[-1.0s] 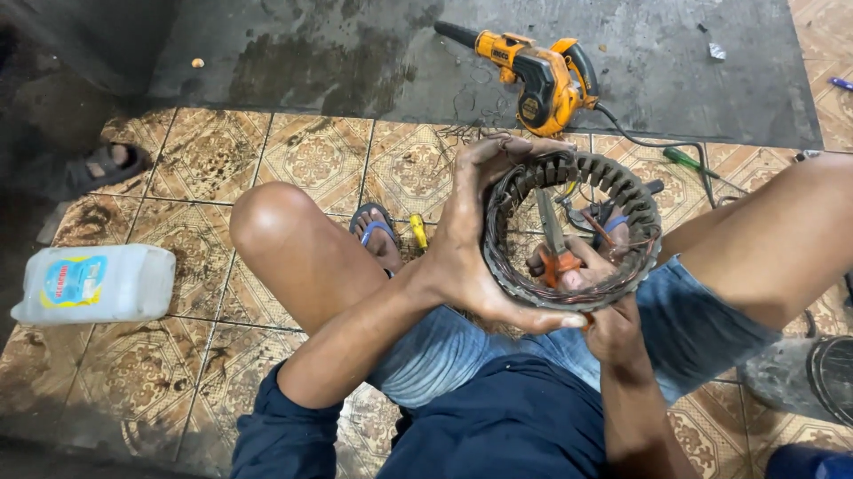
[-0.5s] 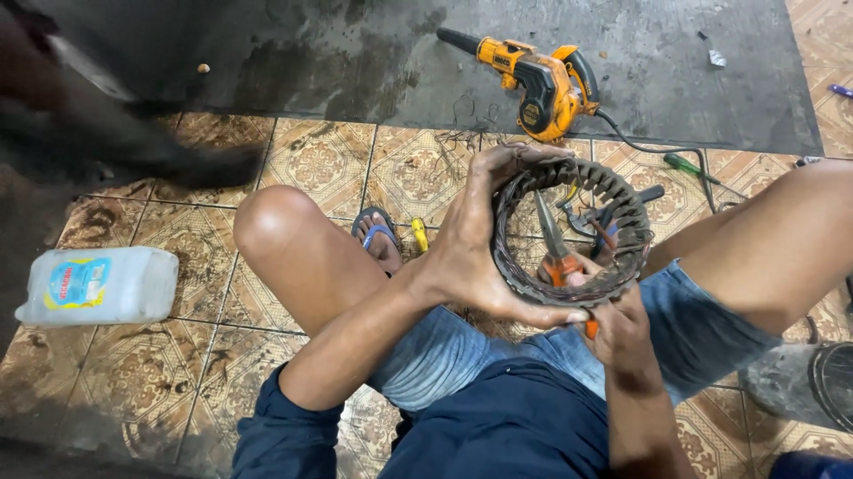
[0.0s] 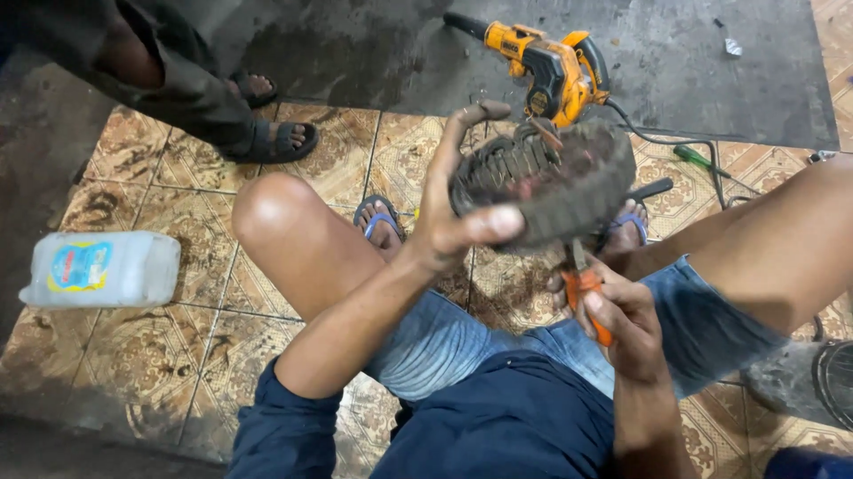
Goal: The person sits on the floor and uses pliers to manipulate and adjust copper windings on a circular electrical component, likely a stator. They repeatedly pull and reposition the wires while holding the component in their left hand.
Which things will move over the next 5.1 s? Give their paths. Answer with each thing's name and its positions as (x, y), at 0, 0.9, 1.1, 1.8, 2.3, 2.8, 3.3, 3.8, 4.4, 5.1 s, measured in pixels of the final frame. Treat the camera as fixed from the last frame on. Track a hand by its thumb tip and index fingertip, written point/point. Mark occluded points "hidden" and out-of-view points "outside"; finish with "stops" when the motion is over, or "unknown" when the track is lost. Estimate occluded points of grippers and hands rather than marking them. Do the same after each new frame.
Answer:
circular metal stator with copper windings: (544, 186) (530, 160) (553, 156) (564, 147) (578, 172) (587, 217) (583, 218) (590, 220) (580, 220) (559, 196)
orange-handled long-nose pliers: (580, 277) (657, 107) (679, 111) (748, 129) (740, 121) (772, 150) (743, 147) (749, 145) (724, 143) (679, 127)
left hand: (507, 217)/(499, 108) (484, 149)/(505, 108) (511, 138)/(532, 116) (518, 200)/(510, 80) (535, 235)/(507, 79) (538, 308)/(518, 102) (551, 316)/(525, 103) (552, 320)/(528, 109) (567, 316)/(496, 106) (560, 300)/(472, 81)
right hand: (588, 298)/(587, 338) (577, 175)/(614, 197) (593, 160)/(629, 182) (644, 184)/(666, 182) (664, 208)/(661, 217) (662, 255)/(678, 195) (719, 163)/(653, 137) (707, 198)/(665, 136) (638, 235)/(692, 178) (627, 216)/(652, 159)

